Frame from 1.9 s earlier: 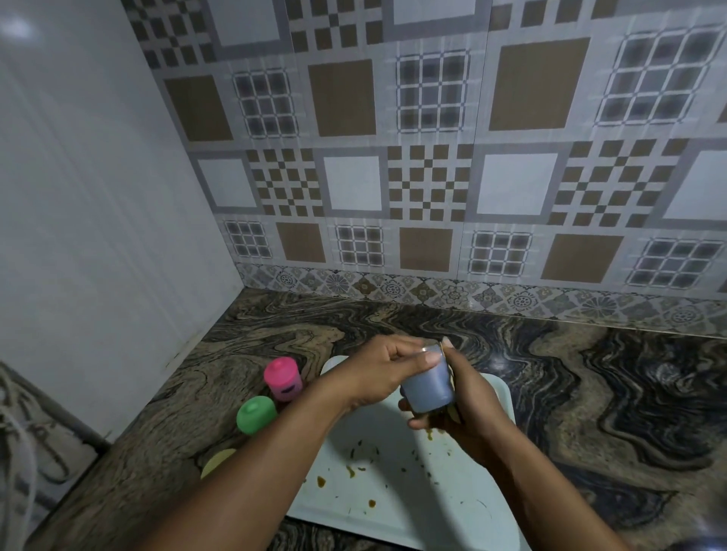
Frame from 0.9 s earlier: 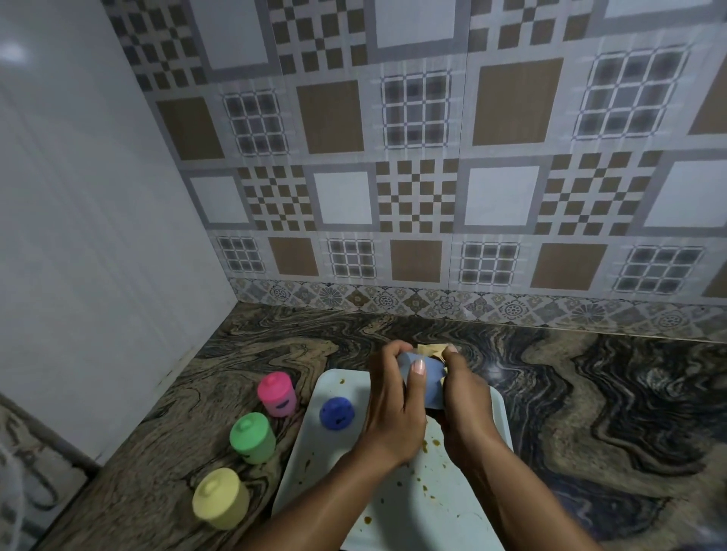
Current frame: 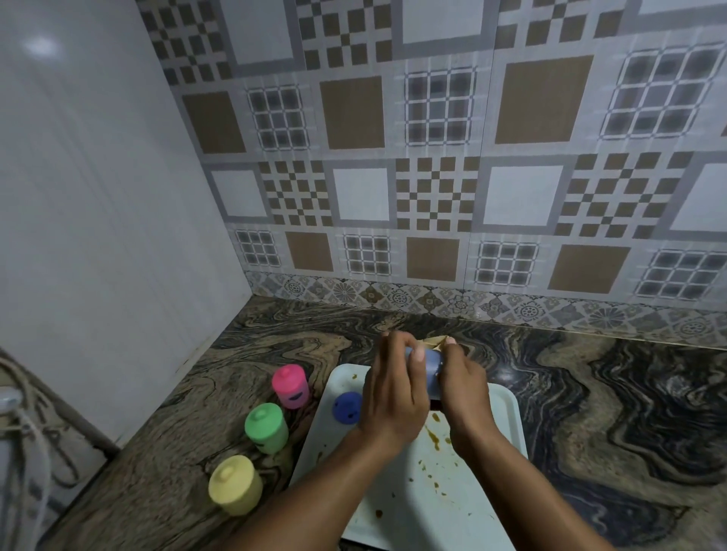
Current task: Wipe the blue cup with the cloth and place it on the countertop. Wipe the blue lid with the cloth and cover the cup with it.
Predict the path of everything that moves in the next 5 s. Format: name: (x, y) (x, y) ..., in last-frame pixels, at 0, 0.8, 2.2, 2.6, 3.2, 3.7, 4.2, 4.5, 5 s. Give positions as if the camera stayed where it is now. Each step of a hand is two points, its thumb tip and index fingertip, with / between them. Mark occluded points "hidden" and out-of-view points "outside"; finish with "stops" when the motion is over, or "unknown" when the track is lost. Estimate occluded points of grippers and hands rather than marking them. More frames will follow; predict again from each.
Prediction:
translucent blue cup: (428, 373) (432, 365) (351, 388) (190, 468) outside (217, 538) stops
blue lid: (348, 408) (348, 408) (348, 408) (348, 408) (348, 408) (348, 408) (348, 408) (356, 408) (355, 381)
tan cloth: (435, 344) (448, 342) (400, 379) (325, 387) (304, 463) (363, 405) (407, 405) (398, 408) (370, 384)
left hand: (419, 343)/(416, 352) (442, 371)/(432, 342) (372, 395)/(362, 351) (237, 441)/(231, 416) outside/(206, 473) (277, 463)/(257, 427) (350, 405)/(341, 394) (343, 401)/(347, 393) (347, 378)/(346, 369)
right hand: (447, 338)/(423, 364) (460, 335)/(437, 358) (407, 355)/(382, 360) (337, 367)/(309, 370) (313, 422)/(286, 449) (365, 376)/(351, 389) (400, 385)/(390, 397) (390, 398)/(387, 404) (391, 406)/(366, 375)

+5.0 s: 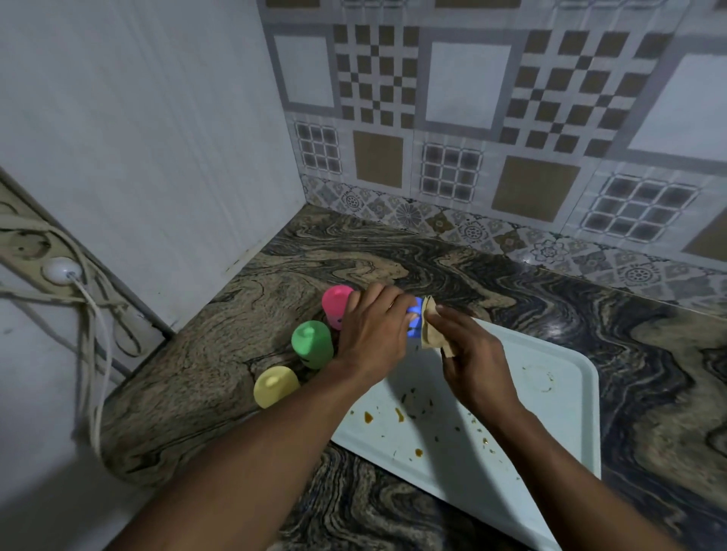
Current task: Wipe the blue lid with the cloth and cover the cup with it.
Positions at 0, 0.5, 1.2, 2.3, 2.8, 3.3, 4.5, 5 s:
blue lid: (415, 318) (431, 307) (439, 350) (437, 349) (437, 355) (427, 370) (425, 344) (427, 345)
tan cloth: (434, 326) (455, 328) (452, 352) (452, 364) (449, 358) (448, 371) (449, 351) (449, 340)
left hand: (408, 313)/(407, 304) (422, 310)/(417, 305) (435, 342)/(442, 328) (443, 337)/(449, 323) (449, 337)/(432, 333) (443, 305)/(425, 336) (410, 254)/(429, 304) (413, 263)/(429, 311)
right hand: (455, 355)/(431, 314) (482, 299)/(440, 300) (454, 321)/(447, 324) (453, 332)/(447, 328) (454, 336)/(451, 331) (443, 348)/(433, 344) (443, 332)/(444, 327) (442, 323)/(442, 325)

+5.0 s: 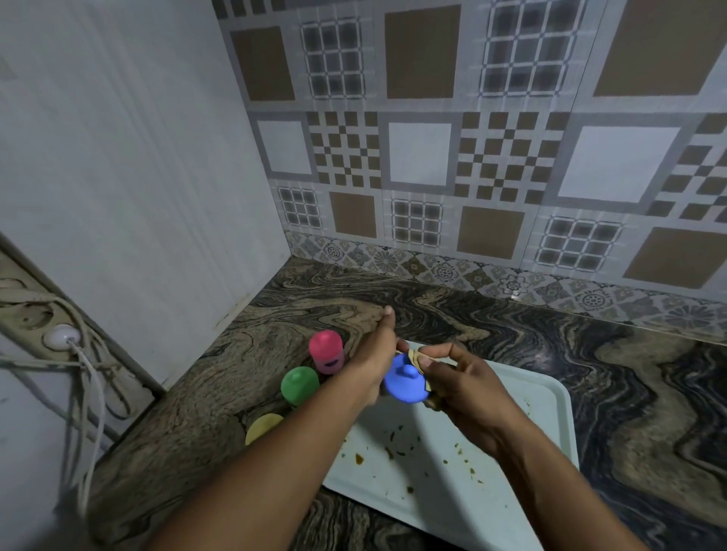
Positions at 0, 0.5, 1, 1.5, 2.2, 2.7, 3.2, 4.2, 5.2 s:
blue lid: (406, 379) (401, 365) (403, 354) (404, 355) (400, 369) (416, 369) (410, 353) (298, 397) (259, 484)
tan cloth: (424, 373) (420, 367) (422, 348) (427, 354) (406, 344) (424, 352) (450, 359) (345, 389) (317, 437)
left hand: (388, 305)/(405, 347) (378, 297)/(399, 333) (362, 298)/(391, 321) (353, 312)/(385, 329) (376, 302)/(398, 334) (395, 322)/(400, 329) (406, 338)/(405, 338) (294, 391)/(289, 389) (256, 475)/(247, 471)
right hand: (416, 357)/(417, 359) (417, 349)/(417, 347) (421, 345)/(418, 343) (419, 348)/(421, 345) (411, 348)/(408, 351) (431, 356)/(424, 356) (461, 347)/(444, 342) (349, 368)/(337, 377) (315, 418)/(309, 425)

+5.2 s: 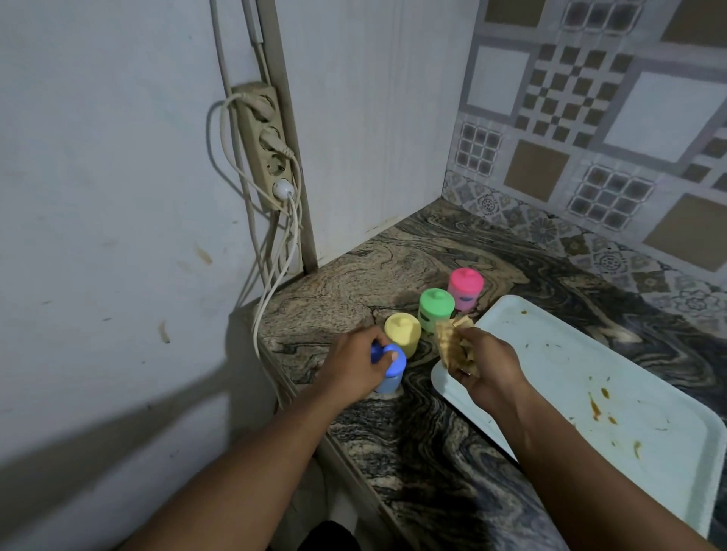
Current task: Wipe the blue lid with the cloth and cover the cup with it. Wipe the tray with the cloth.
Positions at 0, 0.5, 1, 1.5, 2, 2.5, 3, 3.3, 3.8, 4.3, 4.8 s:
tan cloth: (454, 345) (452, 347) (450, 353) (444, 355) (446, 372) (445, 369) (462, 373) (477, 373) (553, 321) (521, 313) (507, 387)
left hand: (395, 351)/(387, 345) (398, 349)/(391, 342) (395, 355)/(388, 347) (393, 346)/(386, 338) (396, 348)/(380, 347) (396, 351)/(388, 350) (399, 348)/(386, 330) (432, 337)/(423, 321) (468, 360)/(458, 363) (458, 363)/(460, 368) (466, 361)/(461, 367)
right hand: (459, 329)/(450, 333) (457, 332)/(448, 335) (454, 327)/(438, 334) (448, 340)/(426, 340) (456, 345)/(441, 351) (449, 371)/(434, 361) (464, 363)/(450, 358) (485, 375)/(470, 369) (554, 326)/(549, 324) (521, 326)/(513, 315) (515, 398)/(496, 384)

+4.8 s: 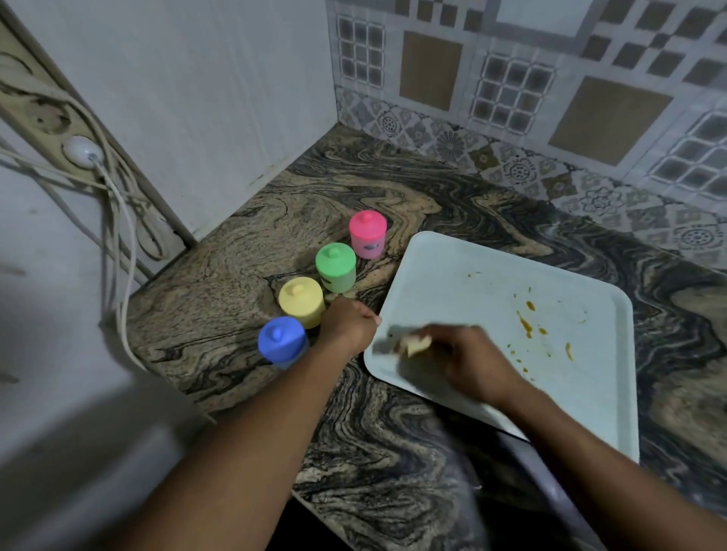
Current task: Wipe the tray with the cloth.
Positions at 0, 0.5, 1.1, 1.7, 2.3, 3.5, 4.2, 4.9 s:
tan cloth: (416, 344) (401, 338) (410, 333) (474, 260) (478, 306) (454, 346) (528, 255) (553, 310)
left hand: (380, 317)/(376, 324) (380, 317)/(375, 323) (380, 317)/(377, 323) (372, 318)/(374, 323) (374, 317)/(371, 324) (378, 316)/(375, 325) (449, 330)/(444, 293) (457, 332)/(452, 293)
right hand: (424, 355)/(406, 342) (395, 370)/(386, 348) (405, 366)/(394, 335) (479, 278)/(466, 266) (502, 323)/(477, 298) (469, 351)/(457, 343) (550, 279)/(526, 255) (588, 325)/(556, 298)

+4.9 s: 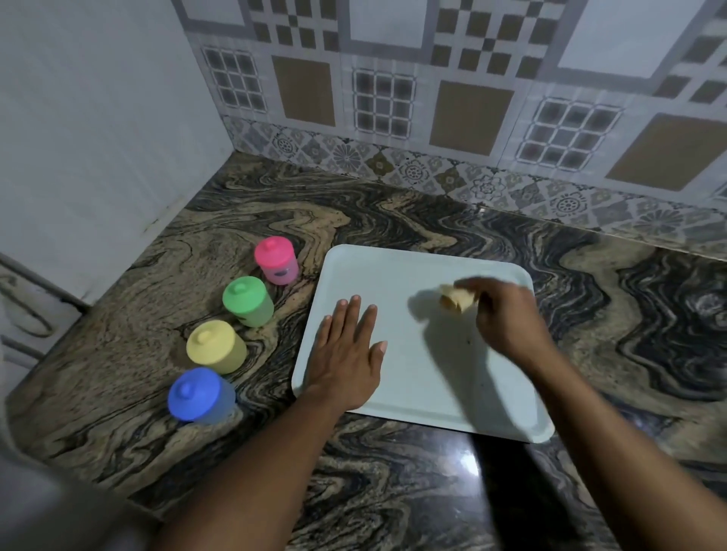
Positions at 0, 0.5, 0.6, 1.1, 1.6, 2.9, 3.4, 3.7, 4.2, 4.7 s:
tan cloth: (457, 299) (429, 398) (425, 403) (466, 307) (505, 324) (490, 367) (504, 279) (485, 327) (490, 336) (410, 379)
left hand: (380, 339)/(369, 301) (365, 336)/(359, 298) (366, 336)/(359, 299) (380, 330)/(364, 303) (433, 349)/(427, 305) (437, 357)/(428, 313) (436, 357)/(429, 314) (435, 356)/(429, 313) (401, 322)/(394, 286) (309, 328)/(306, 313)
right hand: (487, 306)/(458, 286) (440, 444)/(415, 407) (440, 417)/(425, 394) (472, 324)/(465, 312) (536, 341)/(505, 317) (496, 424)/(496, 402) (530, 305)/(510, 280) (492, 355)/(489, 344) (505, 345)/(492, 340) (434, 420)/(421, 394)

